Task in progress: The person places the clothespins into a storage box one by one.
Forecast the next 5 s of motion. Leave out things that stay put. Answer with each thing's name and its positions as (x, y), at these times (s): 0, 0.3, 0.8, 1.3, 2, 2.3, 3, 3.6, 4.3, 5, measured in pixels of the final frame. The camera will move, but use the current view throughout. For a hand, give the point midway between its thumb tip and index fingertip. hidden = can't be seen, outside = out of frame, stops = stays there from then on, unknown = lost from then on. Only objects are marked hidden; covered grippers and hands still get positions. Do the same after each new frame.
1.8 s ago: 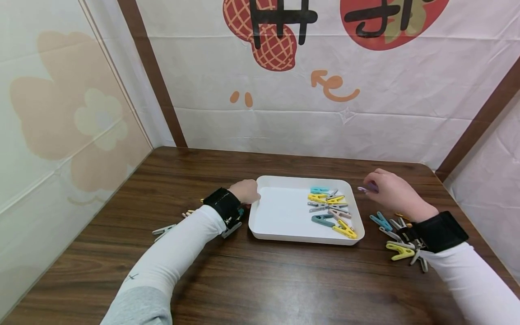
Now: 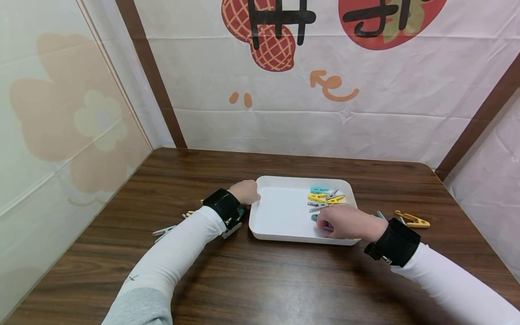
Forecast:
purple clothespin: (327, 228) (328, 229) (337, 232) stops
orange clothespin: (414, 220) (414, 220) hidden hidden (408, 216) (406, 215) (391, 194) (327, 201) (314, 222) (316, 226)
right hand: (313, 233) (314, 233) (330, 217) (370, 207) (397, 220) (396, 220) (373, 198) (312, 206) (299, 227) (304, 232)

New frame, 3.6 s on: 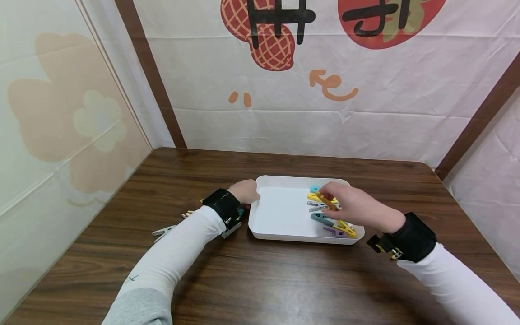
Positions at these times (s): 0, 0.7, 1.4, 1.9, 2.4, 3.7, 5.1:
orange clothespin: (327, 200) (314, 222) (316, 225) (322, 229) stops
light blue clothespin: (380, 219) (380, 219) (380, 219) (380, 219) (380, 219) (381, 221) (293, 181)
right hand: (312, 205) (299, 227) (304, 232) (315, 220) (348, 209) (361, 214) (282, 186)

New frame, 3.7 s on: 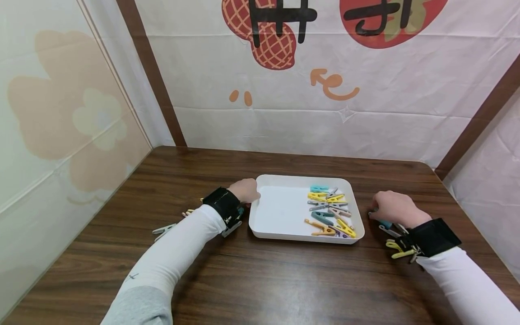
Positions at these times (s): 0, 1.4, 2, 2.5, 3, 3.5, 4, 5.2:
light blue clothespin: (382, 220) (294, 181) (293, 188) (302, 191) stops
right hand: (361, 213) (283, 185) (284, 189) (287, 189) (306, 189) (347, 184) (381, 199) (377, 204)

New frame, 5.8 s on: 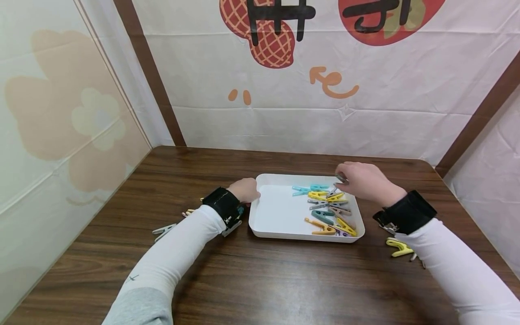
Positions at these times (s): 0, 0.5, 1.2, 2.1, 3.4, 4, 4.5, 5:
gray clothespin: (341, 180) (305, 187) (296, 196) (303, 199) stops
right hand: (327, 183) (294, 194) (286, 200) (302, 196) (374, 231) (377, 235) (376, 234) (374, 231)

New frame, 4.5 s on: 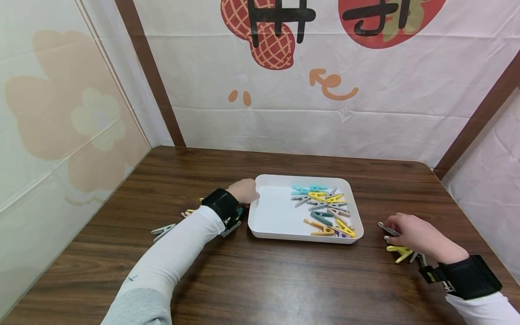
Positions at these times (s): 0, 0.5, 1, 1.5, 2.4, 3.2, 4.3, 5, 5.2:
gray clothespin: (390, 230) (389, 226) (381, 210) (361, 193) (299, 201) (294, 208) (299, 206) (303, 207) (303, 207)
right hand: (374, 235) (373, 232) (365, 215) (345, 198) (287, 207) (283, 212) (289, 208) (341, 200) (360, 210)

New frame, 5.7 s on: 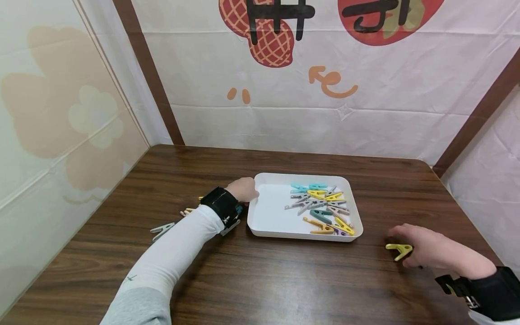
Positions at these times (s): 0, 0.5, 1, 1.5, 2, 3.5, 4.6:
pale yellow clothespin: (400, 250) (397, 249) (394, 245) (384, 227) (342, 206) (296, 218) (300, 217)
right hand: (384, 248) (381, 251) (378, 249) (365, 231) (327, 211) (285, 220) (357, 211)

